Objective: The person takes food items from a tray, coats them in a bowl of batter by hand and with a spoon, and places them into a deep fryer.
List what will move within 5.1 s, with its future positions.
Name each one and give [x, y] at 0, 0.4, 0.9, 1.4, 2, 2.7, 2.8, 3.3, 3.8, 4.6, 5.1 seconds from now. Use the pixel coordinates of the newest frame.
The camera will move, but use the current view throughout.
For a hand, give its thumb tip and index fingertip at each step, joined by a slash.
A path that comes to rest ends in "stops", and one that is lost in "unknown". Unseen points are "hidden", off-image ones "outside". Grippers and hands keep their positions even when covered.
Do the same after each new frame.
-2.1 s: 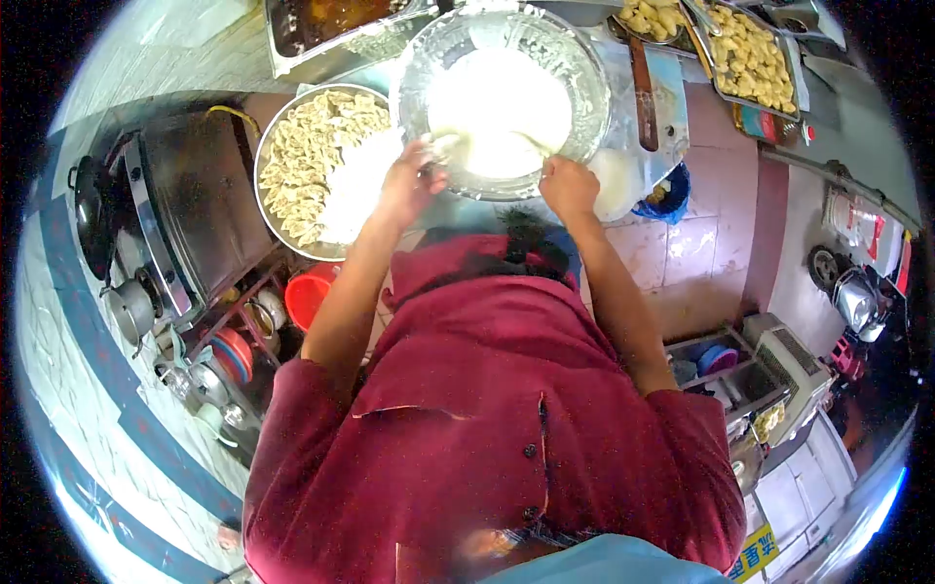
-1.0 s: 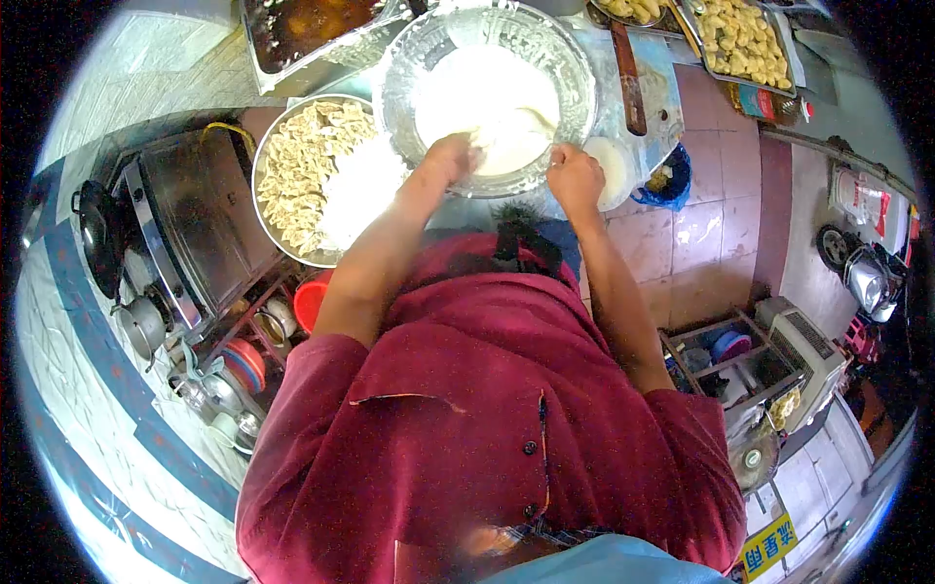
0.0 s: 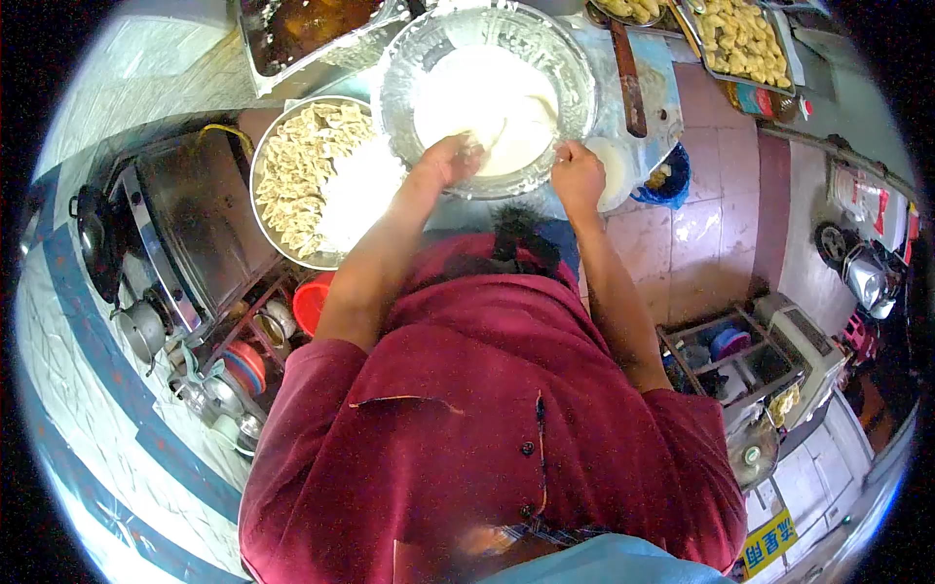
metal spoon: [548, 115] [525, 123] [518, 128] [539, 125] [540, 124] [531, 142] [523, 139] [517, 138] [518, 142] [538, 130] [538, 135]
pale food piece: [489, 133] [494, 129] [477, 129] [482, 121] [366, 33] [339, 29] stops
pale food piece: hidden hidden hidden hidden hidden hidden hidden hidden [323, 240] [390, 169] [477, 136]
left hand: [463, 133]/[473, 136] [471, 131]/[482, 134] [458, 121]/[471, 123] [462, 122]/[474, 126] [336, 39]/[347, 29] [272, 125]/[266, 117] [273, 187]/[263, 185] [307, 250]/[301, 255] [329, 241]/[319, 244] [378, 182]/[381, 158] [473, 149]/[468, 133]
right hand: [559, 150]/[560, 149] [539, 149]/[532, 147] [546, 157]/[543, 153] [556, 148]/[554, 143] [561, 154]/[553, 156] [560, 169]/[551, 170] [554, 168]/[544, 170] [545, 164]/[537, 165] [546, 167]/[538, 168] [557, 155]/[558, 157] [552, 159]/[553, 164]

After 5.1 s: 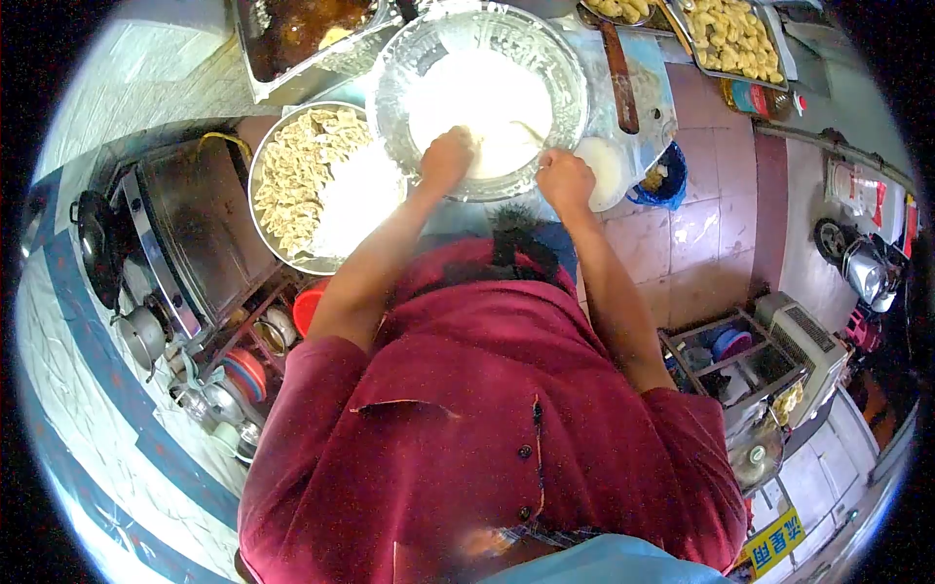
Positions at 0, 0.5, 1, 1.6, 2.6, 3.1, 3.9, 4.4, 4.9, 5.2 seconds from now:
metal spoon: [532, 136] [528, 141] [527, 143] [518, 144] [531, 133] [538, 143] [509, 144] [547, 124] [543, 125] [520, 139]
pale food piece: [472, 139] [465, 144] [474, 143] [472, 140] [319, 32] outside outside [316, 11] stops
pale food piece: hidden hidden hidden hidden hidden hidden hidden [321, 206] [457, 141] [472, 135]
left hand: [467, 151]/[463, 136] [464, 135]/[468, 132] [463, 137]/[473, 132] [456, 130]/[461, 132] [306, 44]/[314, 31] outside [310, 207]/[296, 208] [321, 209]/[312, 210] [452, 144]/[451, 137] [475, 143]/[464, 134]
right hand: [546, 159]/[547, 164] [549, 159]/[546, 160] [548, 164]/[545, 162] [540, 166]/[537, 164] [553, 162]/[548, 166] [566, 174]/[559, 175] [539, 165]/[531, 167] [564, 150]/[565, 153] [558, 153]/[561, 158] [533, 160]/[535, 165]

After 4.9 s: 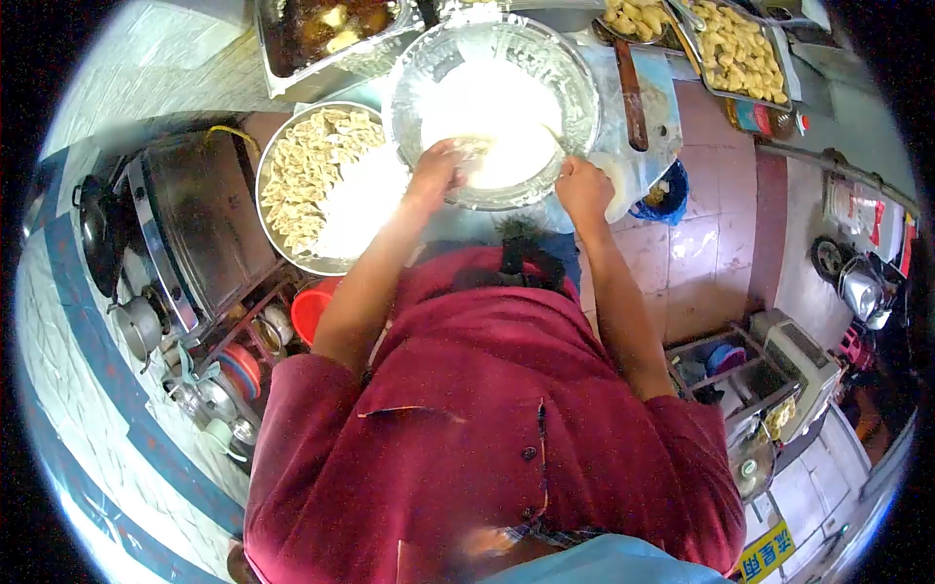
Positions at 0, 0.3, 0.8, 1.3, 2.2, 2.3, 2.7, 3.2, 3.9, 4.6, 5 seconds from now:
metal spoon: [555, 139] [532, 151] [522, 152] [530, 147] [537, 149] [533, 153] [543, 145] [519, 149] [519, 157] [553, 142] [555, 142]
pale food piece: [470, 149] [484, 144] [486, 152] [488, 148] [366, 51] [324, 35] hidden hidden hidden hidden hidden
pale food piece: hidden hidden hidden hidden hidden hidden hidden hidden [319, 217] [326, 201] [483, 147]
left hand: [465, 152]/[464, 145] [486, 152]/[476, 143] [470, 146]/[474, 150] [474, 140]/[483, 144] [343, 56]/[352, 52] [306, 39]/[309, 34] [288, 49]/[288, 46] [303, 215]/[292, 215] [324, 225]/[318, 216] [325, 205]/[328, 198] [477, 156]/[476, 137]
right hand: [569, 166]/[571, 171] [544, 172]/[546, 177] [547, 169]/[544, 173] [552, 172]/[552, 174] [560, 175]/[552, 177] [559, 179]/[550, 181] [568, 174]/[560, 176] [548, 171]/[541, 175] [546, 181]/[541, 185] [572, 167]/[570, 169] [572, 168]/[572, 172]

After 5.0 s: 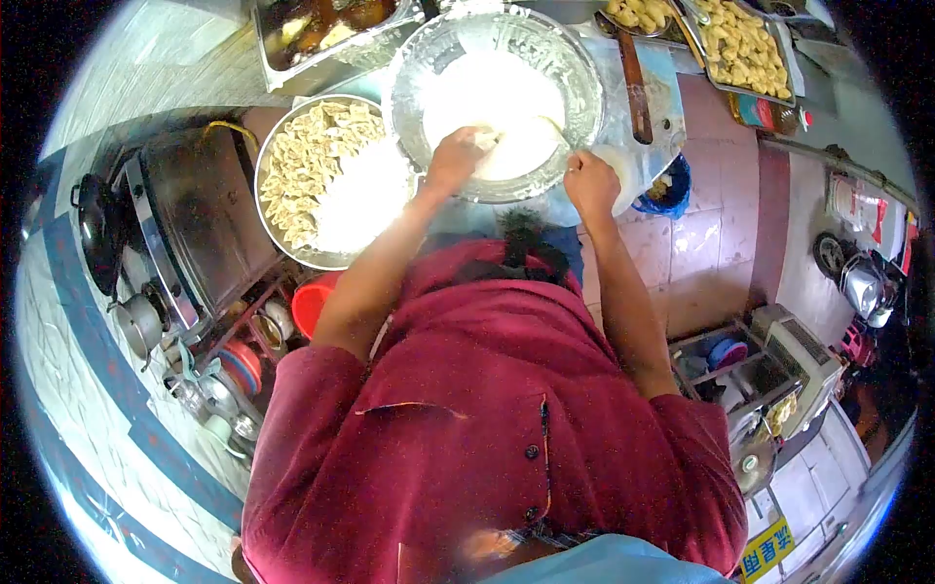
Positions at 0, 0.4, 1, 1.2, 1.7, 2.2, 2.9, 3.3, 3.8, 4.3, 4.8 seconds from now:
metal spoon: [558, 134] [533, 145] [551, 131] [546, 144] [548, 144] [542, 151] [542, 140] [549, 139] [515, 137] [529, 144] [535, 138]
pale food piece: [485, 139] [488, 137] [490, 146] [490, 142] [493, 140] [496, 138] [331, 2] hidden hidden hidden hidden
pale food piece: hidden hidden hidden hidden hidden hidden hidden hidden hidden [322, 197] [409, 156]
left hand: [479, 148]/[478, 129] [489, 148]/[483, 133] [484, 136]/[487, 138] [483, 135]/[484, 138] [484, 131]/[489, 139] [485, 130]/[491, 141] [311, 6]/[324, 6] [283, 10]/[284, 2] [295, 199]/[284, 199] [327, 203]/[314, 197] [395, 166]/[398, 152]
right hand: [575, 160]/[575, 164] [553, 167]/[551, 168] [569, 161]/[568, 167] [565, 170]/[565, 175] [563, 170]/[566, 174] [558, 171]/[561, 170] [568, 168]/[561, 169] [579, 173]/[572, 174] [549, 160]/[541, 161] [558, 166]/[556, 167] [545, 155]/[550, 158]

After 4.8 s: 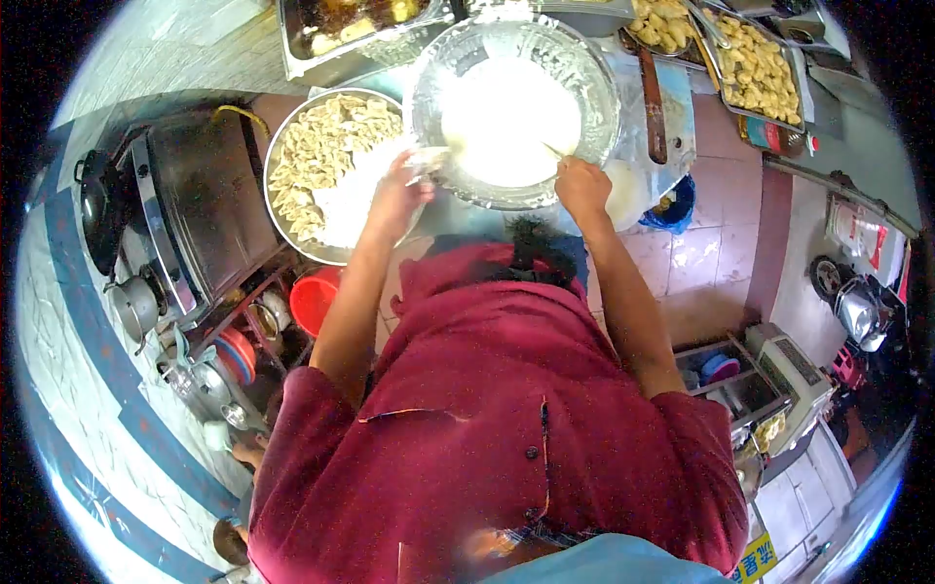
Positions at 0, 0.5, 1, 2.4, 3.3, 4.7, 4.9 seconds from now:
pale food piece: [428, 158] [501, 142] [503, 153] outside hidden hidden hidden
left hand: [414, 167]/[416, 152] [502, 153]/[494, 135] [490, 142]/[488, 150] outside [321, 181]/[310, 172] [505, 157]/[501, 138] [506, 148]/[499, 137]
right hand: [561, 166]/[565, 170] [563, 170]/[564, 176] [574, 169]/[573, 176] [573, 183]/[564, 184] stops

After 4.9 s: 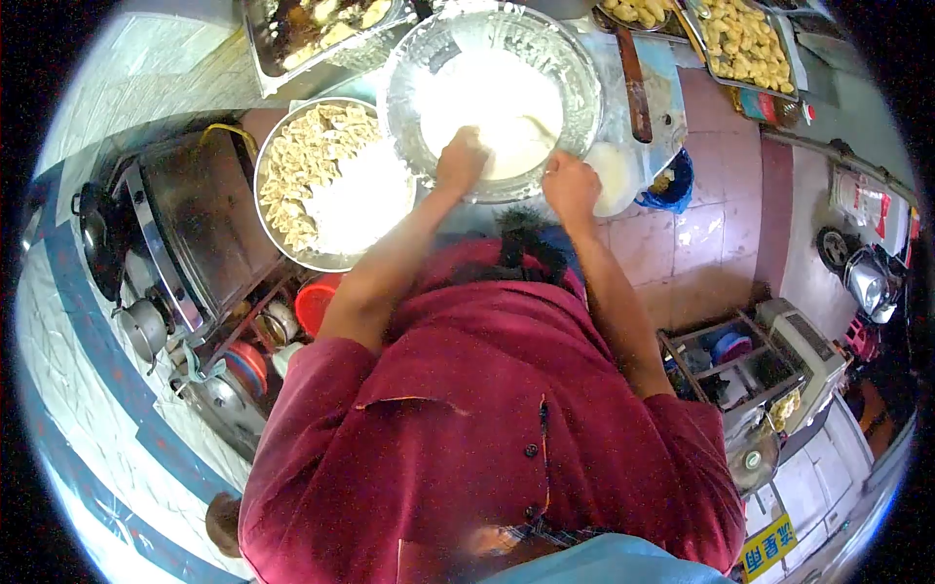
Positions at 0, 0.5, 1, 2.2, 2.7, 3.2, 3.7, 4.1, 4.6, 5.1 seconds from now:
metal spoon: [542, 130] [549, 128] [549, 129] [534, 133] [514, 138] [518, 150] [517, 148] [518, 146] [554, 137] [549, 139]
pale food piece: [484, 139] [491, 139] [491, 137] [282, 19] hidden hidden hidden hidden hidden hidden
pale food piece: hidden hidden hidden hidden hidden hidden [333, 181] [349, 189] [484, 136] [486, 143]
left hand: [486, 141]/[478, 130] [477, 135]/[478, 138] [476, 132]/[477, 136] [278, 12]/[271, 6] [316, 181]/[292, 181] [328, 183]/[317, 180] [337, 187]/[335, 185] [341, 192]/[349, 177] [474, 144]/[470, 126] [479, 143]/[481, 137]

